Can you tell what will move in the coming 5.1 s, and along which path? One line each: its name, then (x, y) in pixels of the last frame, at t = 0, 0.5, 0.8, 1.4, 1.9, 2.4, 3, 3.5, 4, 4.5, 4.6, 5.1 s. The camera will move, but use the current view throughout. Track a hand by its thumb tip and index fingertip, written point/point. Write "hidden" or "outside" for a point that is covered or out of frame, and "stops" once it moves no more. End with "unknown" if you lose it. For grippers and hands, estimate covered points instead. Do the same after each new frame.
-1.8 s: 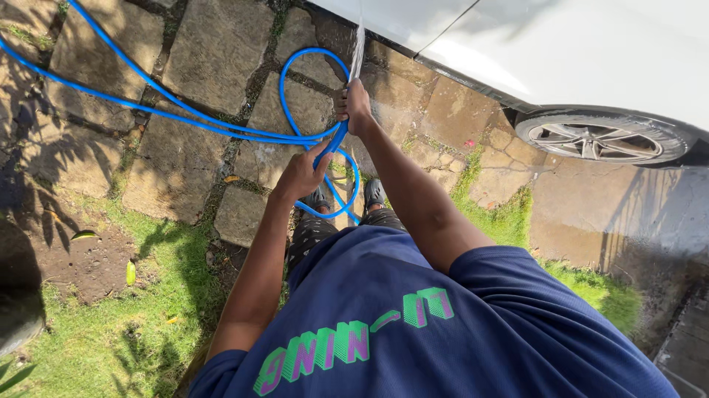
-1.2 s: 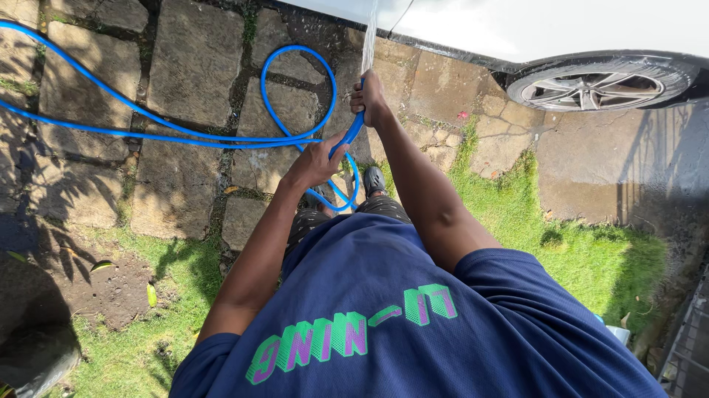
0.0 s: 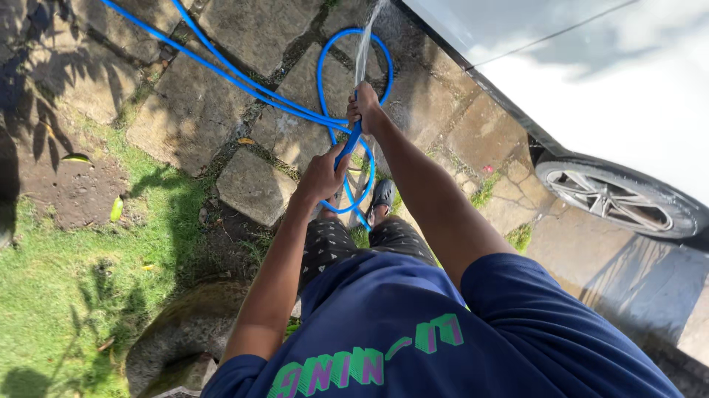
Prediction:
blue garden hose: (352, 140) (276, 105) (251, 92) (263, 93) (274, 99) (323, 121) (391, 142) (450, 174) (514, 197) (620, 236) (628, 239) outside
left hand: (350, 156)/(346, 142) (268, 118)/(265, 107) (250, 111)/(244, 97) (261, 112)/(257, 96) (267, 114)/(265, 101) (317, 132)/(315, 121) (389, 148)/(383, 147) (450, 182)/(441, 178) (506, 211)/(502, 201) (607, 251)/(607, 237) (619, 255)/(616, 242) (697, 310)/(694, 298)
right hand: (357, 86)/(356, 99) (262, 45)/(268, 59) (230, 23)/(237, 40) (243, 28)/(250, 43) (263, 38)/(268, 51) (332, 75)/(331, 84) (410, 111)/(407, 117) (473, 145)/(469, 150) (558, 162)/(550, 171) (676, 200)/(666, 210) (679, 202)/(672, 212) outside

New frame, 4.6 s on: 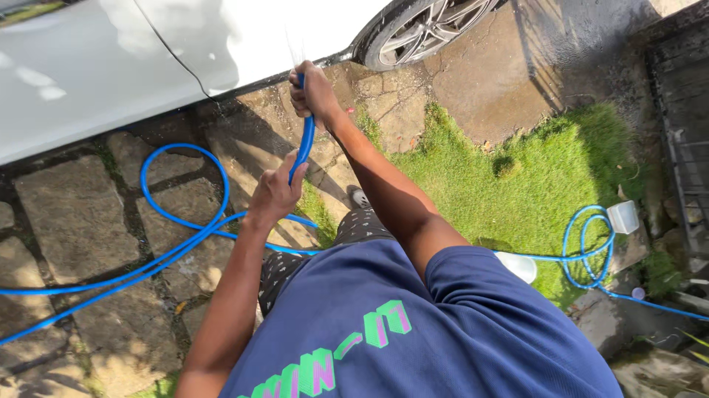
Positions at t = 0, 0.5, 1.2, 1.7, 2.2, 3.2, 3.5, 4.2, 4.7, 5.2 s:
blue garden hose: (307, 138) (475, 57) (453, 102) (423, 142) (383, 167) (359, 181) (391, 159) (454, 117) (517, 104) (544, 91)
left hand: (304, 164)/(299, 153) (464, 86)/(458, 77) (469, 108)/(455, 108) (439, 148)/(430, 151) (399, 175)/(389, 177) (372, 192)/(364, 193) (402, 168)/(394, 171) (463, 129)/(449, 123) (521, 118)/(515, 108) (544, 112)/(538, 101)
right hand: (299, 65)/(304, 79) outside (445, 58)/(447, 66) (400, 109)/(404, 115) (355, 137)/(361, 142) (336, 144)/(340, 152) (373, 124)/(377, 129) (454, 67)/(453, 78) (539, 53)/(534, 62) (561, 28)/(559, 40)

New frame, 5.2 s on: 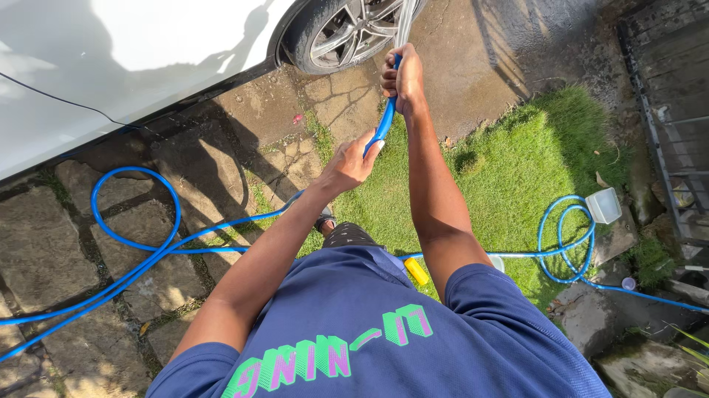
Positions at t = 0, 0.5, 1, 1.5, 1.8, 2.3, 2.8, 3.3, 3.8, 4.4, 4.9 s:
blue garden hose: (385, 121) (372, 122) (387, 99) (430, 65) (400, 83) (267, 162) (184, 242) (83, 314) (21, 358) (7, 374) outside
left hand: (377, 146)/(376, 133) (369, 149)/(369, 136) (380, 126)/(380, 118) (423, 93)/(420, 81) (397, 108)/(395, 100) (263, 183)/(265, 183) (175, 263)/(181, 259) (67, 342)/(69, 333) (18, 379)/(28, 369) (7, 391)/(22, 382) outside
right hand: (399, 50)/(398, 62) (368, 51)/(370, 64) (399, 19)/(398, 32) outside (394, 4)/(396, 18) (243, 117)/(250, 124) (153, 214)/(161, 216) (42, 295)/(55, 295) outside outside outside

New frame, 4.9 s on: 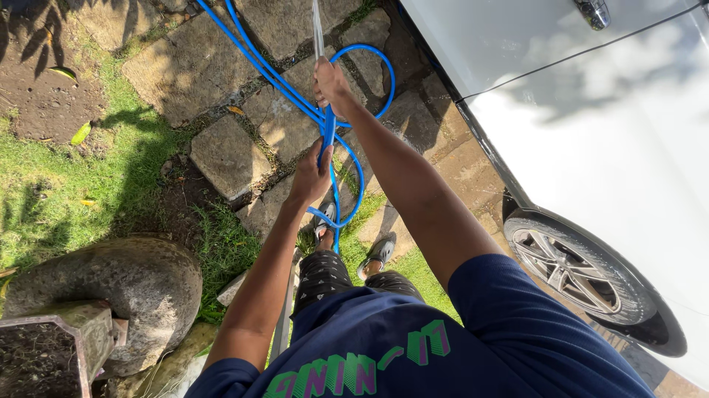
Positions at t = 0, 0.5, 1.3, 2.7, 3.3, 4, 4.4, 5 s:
blue garden hose: (329, 128) (340, 140) (543, 327) outside outside outside outside outside
left hand: (330, 148)/(332, 143) (339, 157)/(337, 161) (542, 342)/(537, 327) outside outside outside outside outside
right hand: (317, 66)/(320, 78) (340, 80)/(338, 93) (571, 306)/(563, 310) outside outside outside outside outside

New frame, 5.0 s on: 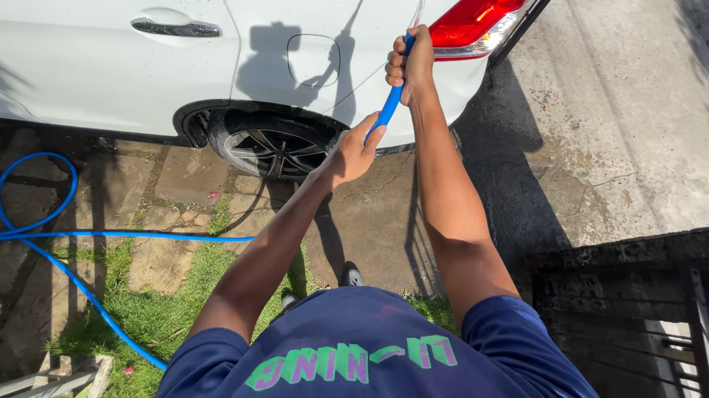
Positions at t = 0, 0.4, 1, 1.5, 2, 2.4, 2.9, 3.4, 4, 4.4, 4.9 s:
blue garden hose: (389, 107) (405, 150) (336, 179) (271, 204) (223, 208) (238, 241) (351, 240) (407, 257) (390, 308) (389, 316) (389, 315)
left hand: (383, 129)/(385, 115) (398, 167)/(400, 156) (334, 195)/(332, 185) (271, 221)/(268, 209) (247, 239)/(239, 248) (227, 296)/(230, 305) (360, 281)/(351, 286) (427, 295)/(421, 303) (403, 356)/(400, 367) (403, 365)/(397, 372) (405, 363)/(399, 370)
right hand: (413, 28)/(409, 49) (421, 96)/(419, 109) (328, 127)/(333, 138) (249, 155)/(258, 166) (188, 137)/(200, 151) (219, 143)/(226, 157) (297, 158)/(306, 169) (355, 196)/(363, 204) (341, 239)/(348, 246) (339, 244)/(345, 251) (338, 249)/(346, 255)

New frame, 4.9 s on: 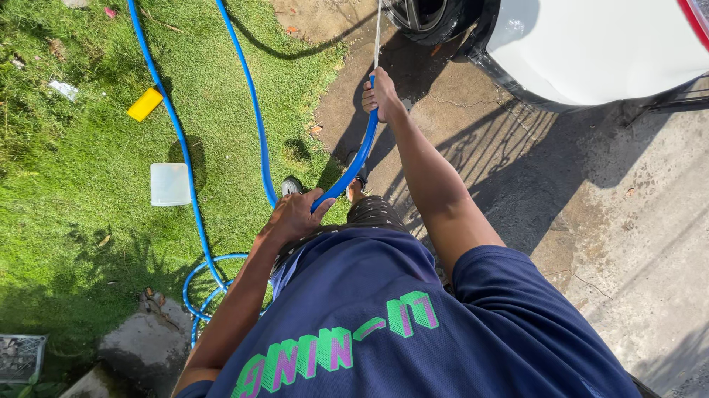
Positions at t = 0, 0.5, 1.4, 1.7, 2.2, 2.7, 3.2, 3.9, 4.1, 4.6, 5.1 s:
blue garden hose: (357, 165) (362, 170) (370, 175) (371, 170) (369, 152) (359, 144) (360, 153) (366, 157) (367, 153) (365, 142) (349, 125)
left hand: (334, 201)/(322, 204) (340, 196)/(327, 199) (353, 193)/(338, 194) (352, 189)/(334, 192) (347, 180)/(333, 182) (337, 176)/(325, 169) (339, 179)/(325, 172) (345, 184)/(331, 191) (346, 182)/(333, 190) (346, 176)/(334, 185) (329, 158)/(321, 159)
right hand: (372, 73)/(373, 86) (375, 92)/(376, 102) (397, 120)/(394, 126) (403, 110)/(400, 117) (400, 71)/(398, 82) (378, 55)/(376, 68) (379, 82)/(381, 91) (391, 89)/(391, 98) (395, 86)/(391, 94) (386, 68)/(385, 77) (361, 27)/(362, 41)

